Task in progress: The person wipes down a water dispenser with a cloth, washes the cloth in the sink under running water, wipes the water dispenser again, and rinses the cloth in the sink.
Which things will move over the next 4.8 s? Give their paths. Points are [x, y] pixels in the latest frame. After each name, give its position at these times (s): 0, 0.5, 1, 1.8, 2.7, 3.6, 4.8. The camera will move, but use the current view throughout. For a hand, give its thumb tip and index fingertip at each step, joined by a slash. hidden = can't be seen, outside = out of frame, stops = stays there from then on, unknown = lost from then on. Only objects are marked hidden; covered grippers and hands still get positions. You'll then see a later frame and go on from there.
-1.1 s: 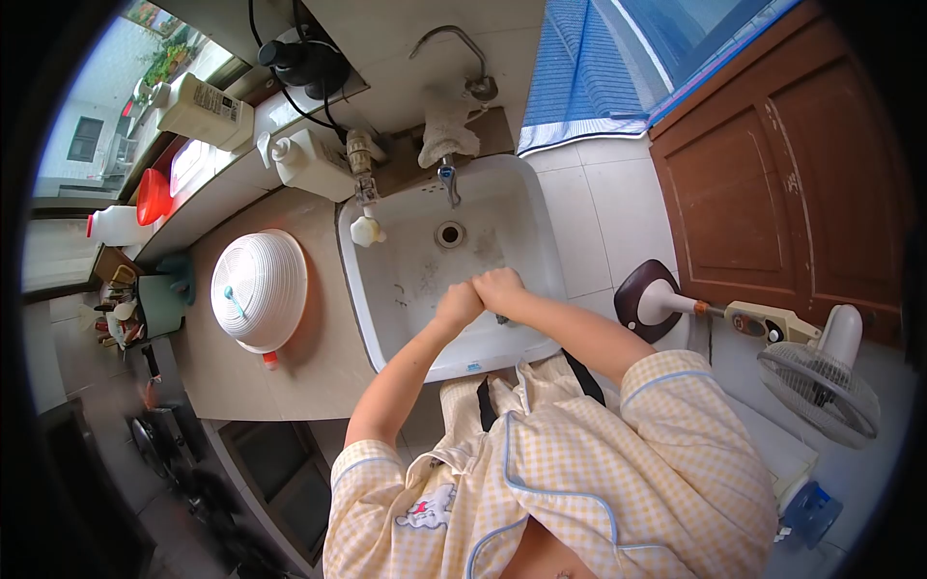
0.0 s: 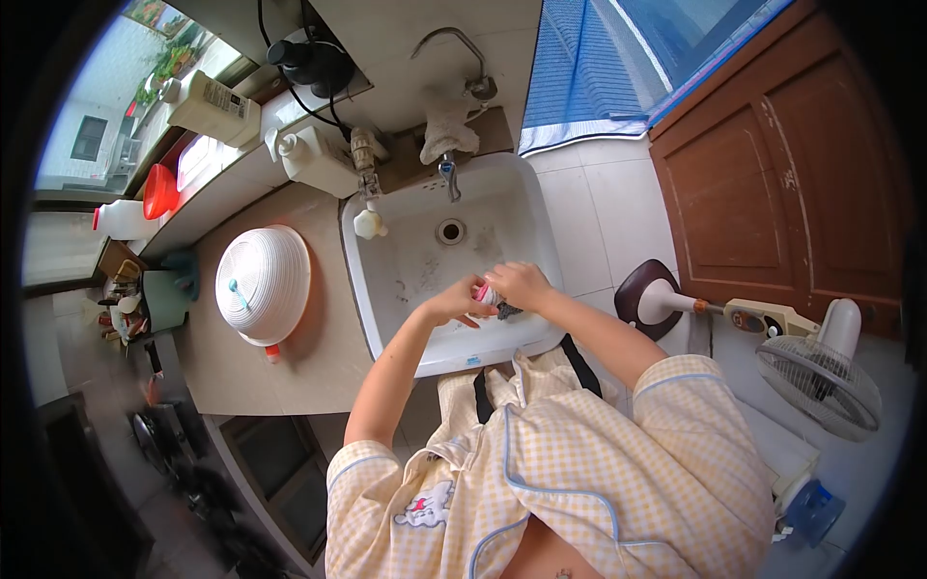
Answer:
pink and white cloth: [487, 294] [492, 300] [508, 296] [504, 291] [516, 291] [517, 282] [528, 304]
left hand: [495, 309]/[484, 288] [489, 304]/[485, 296] [453, 318]/[450, 289] [454, 309]/[460, 296] [232, 342]/[133, 335] [251, 307]/[198, 277] [513, 298]/[505, 288]
right hand: [497, 289]/[495, 282] [502, 308]/[504, 304] [525, 290]/[519, 277] [528, 290]/[523, 284] [535, 295]/[533, 284] [524, 292]/[529, 277] [546, 283]/[540, 285]

